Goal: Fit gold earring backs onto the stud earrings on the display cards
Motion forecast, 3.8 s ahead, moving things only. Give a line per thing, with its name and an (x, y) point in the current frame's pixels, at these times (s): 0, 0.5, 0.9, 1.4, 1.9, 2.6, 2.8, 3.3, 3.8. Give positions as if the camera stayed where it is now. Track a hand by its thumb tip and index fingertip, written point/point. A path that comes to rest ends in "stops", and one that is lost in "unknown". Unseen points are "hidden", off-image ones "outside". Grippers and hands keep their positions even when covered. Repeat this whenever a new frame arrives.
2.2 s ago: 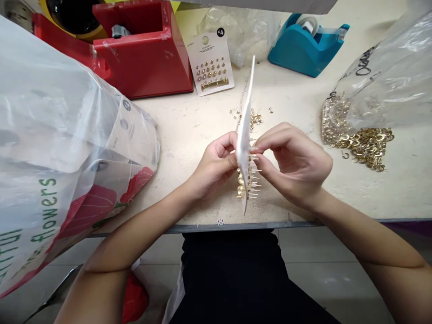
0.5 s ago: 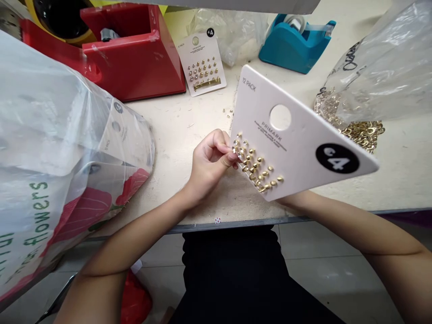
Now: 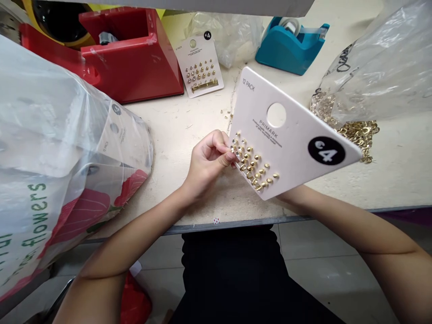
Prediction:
white Primark display card with gold earrings: (280, 140) (258, 151) (213, 113) (203, 106) (200, 116) (216, 107) (260, 106) (262, 103) (268, 96)
left hand: (245, 155)/(224, 158) (227, 148)/(222, 155) (241, 151)/(228, 151) (238, 145)/(230, 146) (240, 150)/(233, 149) (245, 149)/(230, 150) (232, 132)/(222, 142) (228, 130)/(220, 129) (236, 131)/(235, 132)

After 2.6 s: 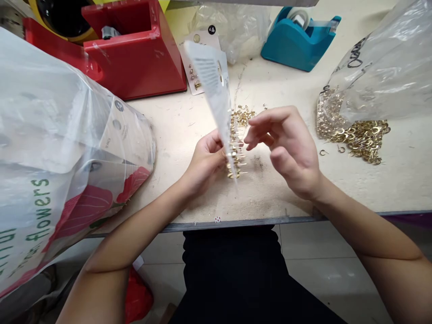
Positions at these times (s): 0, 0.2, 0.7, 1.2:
white Primark display card with gold earrings: (219, 103) (266, 103) (268, 101) (274, 93)
left hand: (249, 148)/(233, 149) (236, 130)/(225, 141) (232, 128)/(223, 127) (239, 129)/(238, 130)
right hand: (261, 160)/(250, 129) (250, 168)/(256, 117) (262, 135)/(264, 97) (266, 135)/(274, 94)

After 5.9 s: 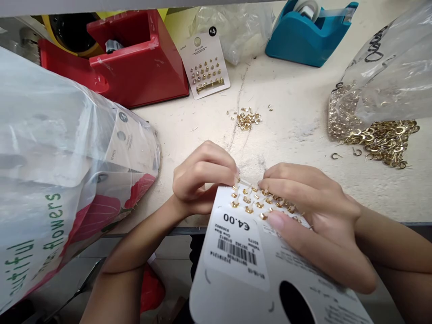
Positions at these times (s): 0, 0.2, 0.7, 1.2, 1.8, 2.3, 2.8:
white Primark display card with gold earrings: (267, 252) (266, 242) (206, 146) (147, 92) (151, 93) (154, 95) (162, 100)
left hand: (237, 187)/(234, 188) (237, 179)/(235, 183) (222, 170)/(223, 154) (221, 145)/(203, 135) (227, 146)/(205, 138) (234, 143)/(207, 138) (237, 138)/(211, 138)
right hand: (264, 206)/(283, 222) (268, 205)/(274, 221) (297, 165)/(284, 105) (304, 132)/(301, 140) (299, 137)/(298, 138) (301, 127)/(291, 129) (293, 130)/(290, 135)

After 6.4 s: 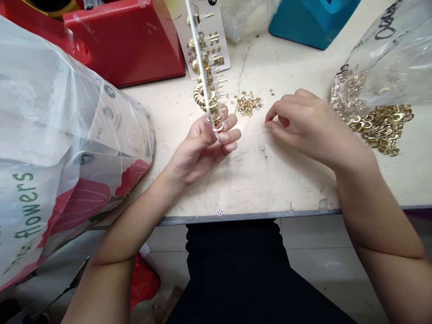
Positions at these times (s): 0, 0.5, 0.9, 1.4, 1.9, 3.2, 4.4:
white Primark display card with gold earrings: (200, 59) (196, 58) (208, 62) (258, 89) (258, 86) (274, 93) (280, 97)
small gold earring back: (265, 124) (259, 132) (263, 131) (268, 142) (266, 145) hidden hidden
left hand: (236, 98)/(218, 124) (231, 93)/(217, 123) (241, 120)/(226, 132) (257, 153)/(263, 153) (253, 154)/(262, 153) (256, 159)/(257, 162) (258, 158)/(267, 164)
right hand: (272, 123)/(269, 130) (264, 129)/(265, 138) (264, 134)/(268, 135) (255, 163)/(263, 142) (254, 165)/(262, 145) (253, 155)/(253, 168) (257, 152)/(254, 162)

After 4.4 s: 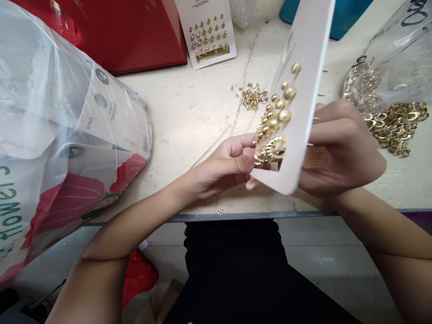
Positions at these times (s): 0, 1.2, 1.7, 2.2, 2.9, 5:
white Primark display card with gold earrings: (298, 86) (300, 91) (308, 91) (309, 91) (296, 94) (319, 121)
left hand: (269, 155)/(277, 162) (272, 167)/(272, 164) (277, 182)/(272, 168) (277, 177)/(273, 170) (273, 172)/(268, 173) (248, 131)/(240, 132)
right hand: (266, 149)/(262, 160) (255, 164)/(262, 168) unknown

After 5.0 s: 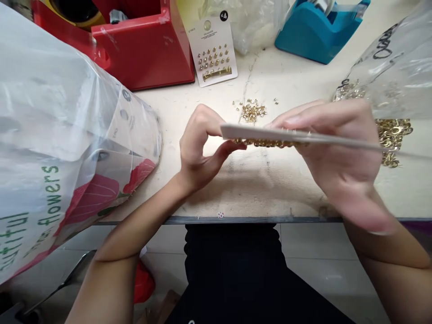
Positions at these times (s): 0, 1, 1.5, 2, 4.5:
white Primark display card with gold earrings: (297, 138) (309, 225) (312, 230) (308, 232) (320, 148)
left hand: (244, 143)/(238, 143) (248, 183)/(246, 159) (257, 185)/(250, 174) (266, 197)/(249, 182) (266, 201)/(243, 177)
right hand: (311, 210)/(272, 134) (292, 183)/(283, 196) unknown

